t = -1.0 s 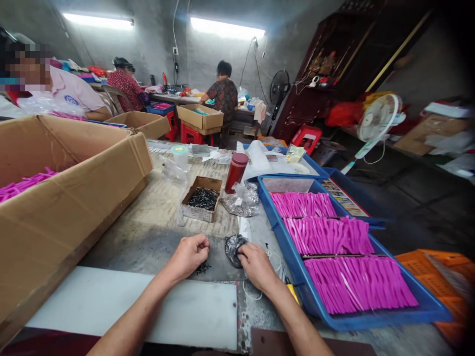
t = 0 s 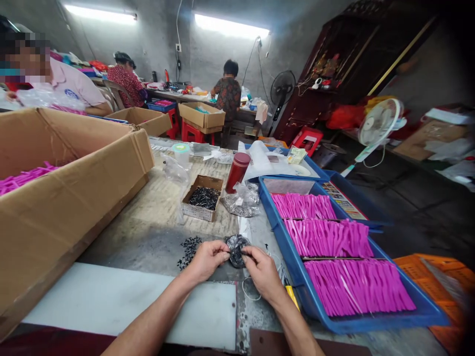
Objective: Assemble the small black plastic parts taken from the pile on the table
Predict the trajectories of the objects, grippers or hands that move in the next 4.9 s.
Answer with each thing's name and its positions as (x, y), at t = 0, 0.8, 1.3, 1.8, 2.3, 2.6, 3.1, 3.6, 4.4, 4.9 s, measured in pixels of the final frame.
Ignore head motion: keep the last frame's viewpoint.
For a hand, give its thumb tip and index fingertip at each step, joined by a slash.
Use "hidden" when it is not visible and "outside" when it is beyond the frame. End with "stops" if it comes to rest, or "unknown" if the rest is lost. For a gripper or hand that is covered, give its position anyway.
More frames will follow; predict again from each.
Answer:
small black plastic part: (229, 253) (234, 260) (234, 261) stops
left hand: (229, 256)/(229, 258) (231, 262)/(232, 266) stops
right hand: (246, 257)/(239, 254) (238, 264)/(235, 259) (239, 264)/(235, 260) stops

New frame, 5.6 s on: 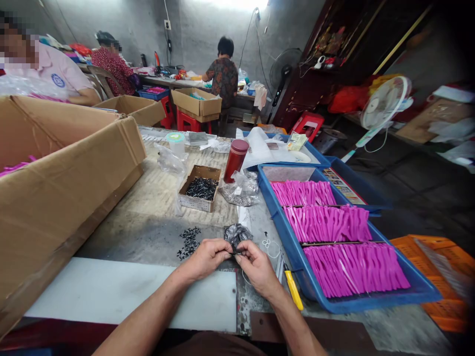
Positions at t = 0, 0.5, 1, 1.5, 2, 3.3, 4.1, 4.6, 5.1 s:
small black plastic part: hidden hidden hidden hidden hidden hidden hidden (214, 238) (228, 237)
left hand: (229, 254)/(233, 258) (229, 253)/(233, 257) (229, 256)/(234, 260) (230, 256)/(234, 262) (229, 255)/(232, 260) (196, 242)/(197, 244) (203, 238)/(204, 246) (208, 240)/(216, 242) (226, 244)/(233, 238)
right hand: (238, 257)/(236, 253) (238, 257)/(236, 254) (238, 257)/(236, 253) (236, 258)/(235, 251) (235, 256)/(234, 248) (248, 256)/(245, 253) (239, 242)/(235, 244) (241, 242)/(236, 244) (241, 245)/(232, 239)

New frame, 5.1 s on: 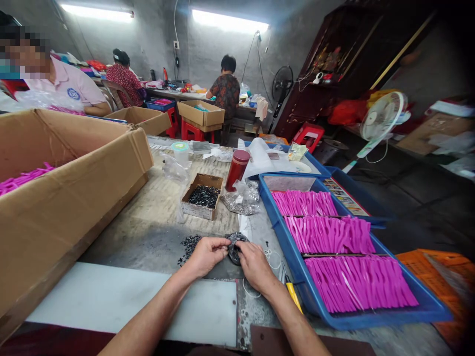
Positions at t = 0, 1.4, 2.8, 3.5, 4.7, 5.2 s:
small black plastic part: (229, 245) (231, 251) (236, 256) stops
left hand: (227, 253)/(234, 247) (230, 254)/(228, 252) (233, 257)/(234, 261) stops
right hand: (242, 254)/(233, 248) (238, 252)/(236, 257) (241, 252)/(238, 257) (240, 254)/(238, 260) stops

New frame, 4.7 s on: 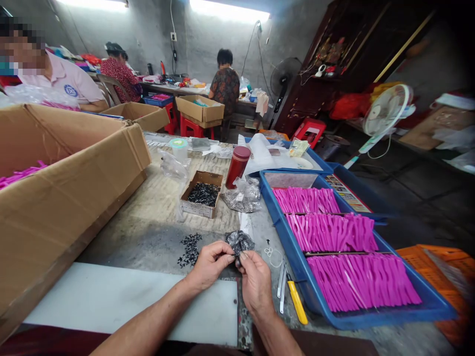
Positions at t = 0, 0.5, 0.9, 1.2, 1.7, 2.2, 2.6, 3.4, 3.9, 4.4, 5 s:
small black plastic part: (237, 257) (237, 257) (236, 258) (236, 258) (236, 258) (236, 260) (237, 261) (220, 235) hidden hidden hidden
left hand: (233, 256)/(233, 260) (233, 258)/(233, 261) (234, 258)/(234, 262) (234, 258)/(234, 263) (233, 258)/(234, 264) (232, 259)/(234, 266) (232, 261)/(234, 267) (218, 236)/(220, 238) (200, 202)/(205, 201) (198, 240)/(201, 238) (205, 240)/(206, 244)
right hand: (241, 254)/(240, 261) (241, 255)/(240, 260) (241, 255)/(240, 263) (240, 257)/(241, 263) (240, 257)/(239, 264) (239, 258)/(239, 264) (240, 258)/(239, 265) (246, 260)/(242, 259) (252, 268)/(247, 265) (250, 274)/(245, 271) (253, 267)/(248, 270)

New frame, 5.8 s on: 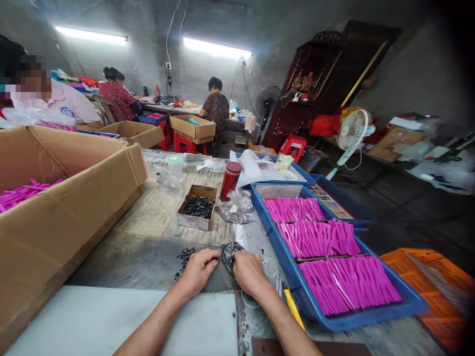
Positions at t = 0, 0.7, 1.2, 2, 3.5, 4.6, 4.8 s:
small black plastic part: (220, 256) (223, 262) (223, 262) (228, 267) (224, 261) hidden hidden
left hand: (216, 261)/(223, 260) (219, 267)/(225, 268) (219, 266)/(226, 266) (226, 273)/(229, 265) (223, 272)/(225, 256) (196, 253)/(199, 253) (195, 253)/(200, 255)
right hand: (239, 260)/(234, 262) (240, 261)/(235, 262) (241, 263)/(233, 260) (233, 274)/(230, 269) (235, 273)/(233, 266) (244, 276)/(241, 274) (245, 275)/(242, 273)

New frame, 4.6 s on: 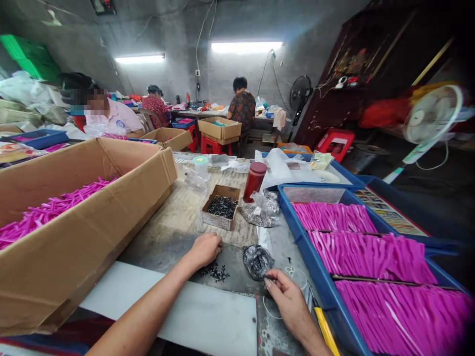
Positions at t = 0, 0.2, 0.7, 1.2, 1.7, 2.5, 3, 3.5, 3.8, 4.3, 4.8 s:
small black plastic part: hidden hidden (229, 249) (238, 252) (239, 259) (243, 263) (244, 263) (246, 268) stops
left hand: (218, 250)/(221, 250) (217, 249)/(222, 252) (225, 251)/(230, 255) (233, 257)/(239, 255) (238, 265)/(238, 264) (241, 268)/(246, 267) (244, 270)/(249, 262) (247, 270)/(245, 272) (248, 272)/(245, 274) stops
right hand: (266, 280)/(262, 278) (266, 279)/(264, 277) (263, 267)/(256, 267) (261, 267)/(256, 268) (259, 268)/(256, 270) (264, 265)/(258, 267) (264, 270)/(255, 266) (256, 278)/(250, 273) stops

